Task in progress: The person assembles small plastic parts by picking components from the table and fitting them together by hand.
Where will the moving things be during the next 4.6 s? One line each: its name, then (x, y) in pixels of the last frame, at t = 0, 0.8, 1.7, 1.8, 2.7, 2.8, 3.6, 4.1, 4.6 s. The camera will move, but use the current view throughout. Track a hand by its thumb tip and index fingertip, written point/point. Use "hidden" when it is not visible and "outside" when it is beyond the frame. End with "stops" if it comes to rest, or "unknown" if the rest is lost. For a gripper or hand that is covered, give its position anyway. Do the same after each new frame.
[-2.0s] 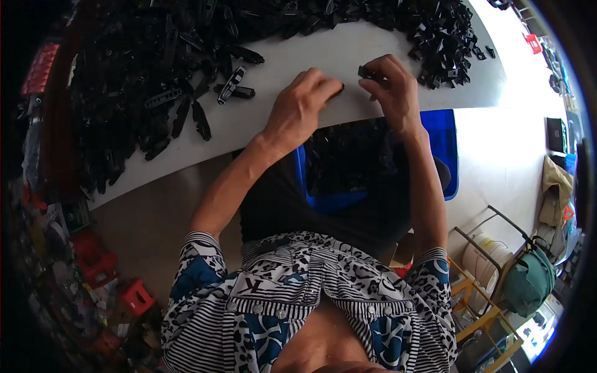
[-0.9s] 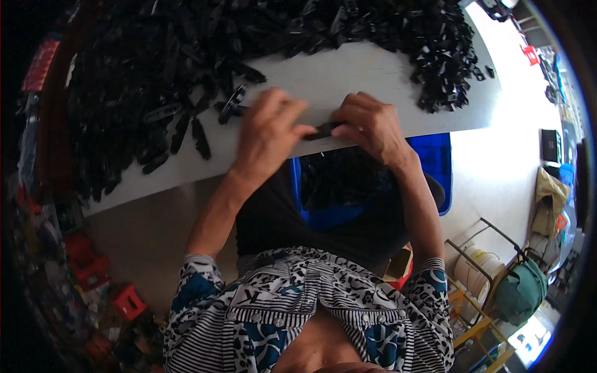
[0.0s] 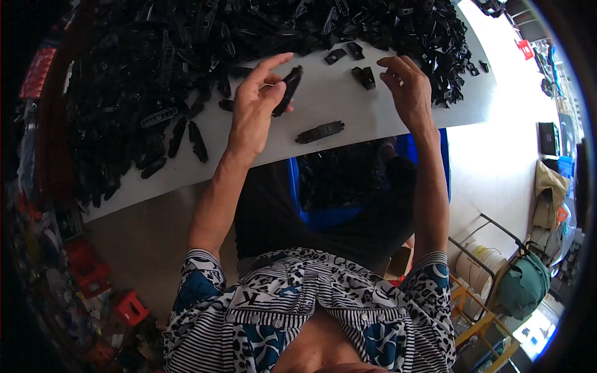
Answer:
long black plastic part: (287, 90) (317, 93) (317, 106) (317, 109) (317, 118) stops
long black plastic part: (229, 105) (229, 105) (229, 105) (229, 105) (305, 89) (303, 89) (304, 89) (305, 89) (309, 102)
long black plastic part: (242, 72) (242, 72) (242, 72) (242, 72) (242, 72) (242, 72) (242, 72) (242, 72) (262, 76)
small black plastic clip: (360, 76) (372, 82) (331, 104) hidden hidden hidden hidden hidden hidden
small black plastic clip: hidden hidden (368, 81) (368, 81) (342, 71) (340, 76) (323, 90) hidden hidden
left hand: (287, 82)/(291, 56) (322, 90)/(322, 74) (313, 114)/(309, 104) (316, 116)/(311, 108) (307, 95)/(308, 78) (295, 96)/(296, 79) (298, 102)/(300, 87) (302, 105)/(302, 93) (259, 83)/(263, 72)
right hand: (381, 74)/(382, 62) (367, 92)/(371, 76) (332, 114)/(338, 105) (327, 115)/(334, 108) (337, 81)/(334, 71) (332, 86)/(334, 72) (332, 97)/(333, 85) (323, 104)/(324, 94) (343, 62)/(337, 55)

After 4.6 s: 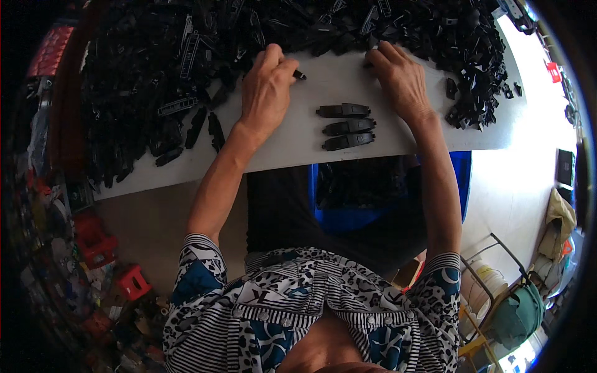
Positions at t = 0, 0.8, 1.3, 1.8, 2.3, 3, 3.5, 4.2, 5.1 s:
long black plastic part: (291, 72) (334, 89) (341, 92) (340, 91) (339, 112) stops
small black plastic clip: (370, 62) (361, 74) (358, 88) hidden hidden hidden hidden hidden hidden
small black plastic clip: hidden hidden hidden hidden hidden hidden (392, 66) (399, 62) (376, 77)
left hand: (286, 78)/(291, 66) (330, 84)/(326, 69) (324, 96)/(324, 87) (330, 103)/(326, 98) (311, 46)/(307, 32) (327, 79)/(335, 65) (327, 92)/(330, 72) (324, 92)/(325, 74) (326, 93)/(329, 77)
right hand: (377, 65)/(371, 57) (363, 81)/(367, 66) (364, 97)/(364, 83) (359, 103)/(360, 97) (355, 52)/(349, 45) (364, 68)/(347, 55) (401, 62)/(400, 55) (402, 69)/(399, 55) (373, 90)/(374, 73)

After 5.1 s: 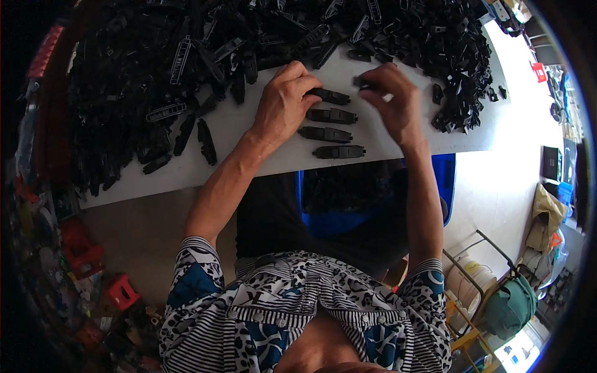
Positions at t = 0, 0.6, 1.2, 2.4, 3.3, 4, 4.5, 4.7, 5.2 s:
long black plastic part: (328, 95) (329, 102) (333, 119) stops
long black plastic part: hidden hidden (335, 72) (325, 91) (330, 108) stops
long black plastic part: hidden hidden hidden hidden hidden (317, 80) (326, 87) (326, 86) (331, 88)
small black plastic clip: (365, 83) (337, 103) hidden hidden hidden hidden hidden hidden hidden
small black plastic clip: hidden (385, 77) (370, 73) (344, 88) hidden hidden hidden hidden hidden
small black plastic clip: hidden hidden hidden hidden hidden (375, 64) (348, 74) (342, 85) (344, 87)
left hand: (315, 99)/(318, 83) (322, 105)/(323, 95) (317, 77)/(324, 72) (310, 97)/(308, 84) (303, 93)/(313, 83) (307, 68)/(316, 64) (313, 88)/(321, 75) (309, 88)/(315, 74) (314, 91)/(320, 78)
right hand: (362, 95)/(363, 78) (338, 111)/(346, 100) (380, 87)/(384, 79) (350, 93)/(351, 83) (356, 101)/(358, 96) (375, 73)/(371, 58) (345, 82)/(350, 67) (342, 90)/(345, 77) (346, 95)/(354, 83)

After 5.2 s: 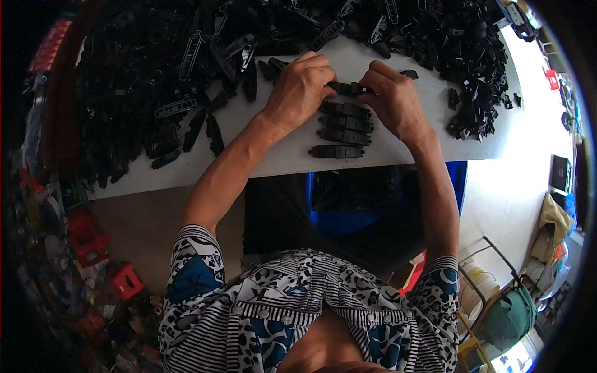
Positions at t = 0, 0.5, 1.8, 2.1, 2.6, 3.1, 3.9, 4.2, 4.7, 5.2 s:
long black plastic part: hidden hidden (304, 95) (339, 104) (340, 122) (344, 133) (351, 139) stops
long black plastic part: hidden hidden (292, 69) (292, 69) (292, 69) (292, 69) (354, 108) (344, 102) (337, 107) (350, 124)
small black plastic clip: (409, 75) (409, 75) (400, 78) (395, 94) (356, 121) hidden hidden hidden hidden hidden
small black plastic clip: hidden hidden (453, 100) (453, 100) (453, 100) (453, 100) (392, 94) (386, 87) (355, 105) hidden
left hand: (328, 91)/(334, 78) (328, 91)/(332, 79) (289, 95)/(299, 78) (330, 102)/(334, 86) (322, 124)/(327, 113) (328, 135)/(338, 122) (335, 107)/(352, 89) (345, 109)/(348, 88) (324, 109)/(321, 97) (334, 126)/(335, 113)
right hand: (360, 97)/(369, 85) (362, 99)/(364, 84) (403, 81)/(401, 66) (397, 85)/(386, 74) (361, 125)/(363, 111) (357, 133)/(363, 125) (393, 96)/(392, 84) (384, 92)/(386, 78) (361, 108)/(364, 100) (359, 125)/(359, 114)

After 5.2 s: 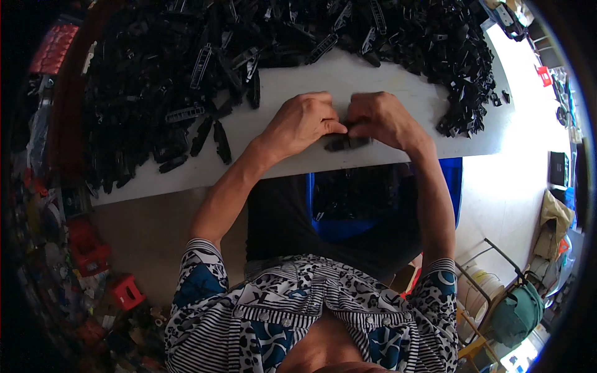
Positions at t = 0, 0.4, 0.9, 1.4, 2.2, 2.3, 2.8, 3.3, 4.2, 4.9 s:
long black plastic part: (346, 126) (347, 144) (347, 144) (347, 144) hidden hidden hidden hidden hidden hidden
long black plastic part: hidden hidden hidden (324, 97) (317, 122) (318, 115) (337, 122) (338, 131) (338, 147) (338, 147)
small black plastic clip: hidden hidden hidden (372, 105) (361, 119) (361, 120) (369, 121) (353, 130) hidden hidden
small black plastic clip: hidden hidden hidden hidden hidden hidden hidden hidden (332, 96) (344, 107)
left hand: (332, 130)/(332, 118) (334, 59)/(331, 32) (321, 93)/(331, 65) (319, 107)/(325, 90) (321, 116)/(322, 104) (320, 119)/(321, 115) (319, 130)/(330, 106) (324, 131)/(329, 120) (290, 105)/(293, 88) (316, 112)/(318, 89)
right hand: (355, 129)/(355, 119) (365, 47)/(368, 27) (379, 80)/(380, 62) (370, 111)/(371, 97) (365, 124)/(360, 110) (370, 123)/(364, 109) (370, 131)/(371, 116) (357, 138)/(360, 127) (338, 101)/(335, 91) (351, 113)/(348, 101)

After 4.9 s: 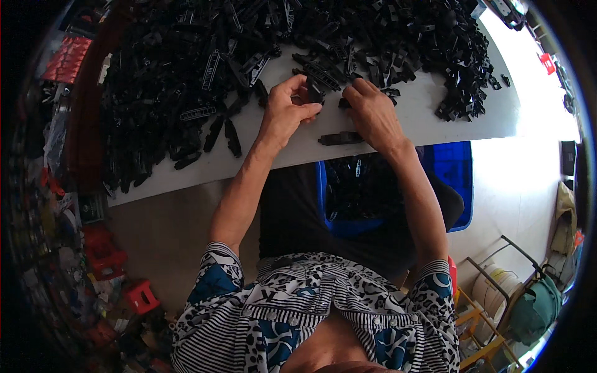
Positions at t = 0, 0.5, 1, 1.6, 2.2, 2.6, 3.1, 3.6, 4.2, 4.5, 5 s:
long black plastic part: (313, 91) (322, 113) (330, 117) (331, 107) (327, 125) (329, 125) (349, 141) hidden hidden hidden hidden
long black plastic part: hidden (309, 79) (309, 79) (309, 79) (309, 79) (309, 79) (309, 79) (309, 79) (322, 103) (324, 117) (331, 119)
small black plastic clip: hidden hidden hidden hidden hidden hidden hidden (389, 101) (383, 98) (369, 96) (348, 115)
left hand: (318, 108)/(319, 87) (318, 119)/(318, 104) (318, 122)/(317, 111) (326, 116)/(328, 106) (318, 123)/(320, 110) (320, 123)/(321, 111) (325, 125)/(325, 118) (309, 110)/(317, 97) (318, 109)/(317, 97) (320, 116)/(317, 90) (321, 124)/(322, 110)
right hand: (352, 107)/(348, 96) (340, 117)/(340, 103) (347, 121)/(351, 114) (341, 111)/(335, 97) (334, 135)/(325, 105) (333, 134)/(327, 106) (343, 147)/(350, 127) (359, 174)/(363, 156) (391, 105)/(387, 93) (371, 105)/(367, 91) (352, 124)/(354, 108)

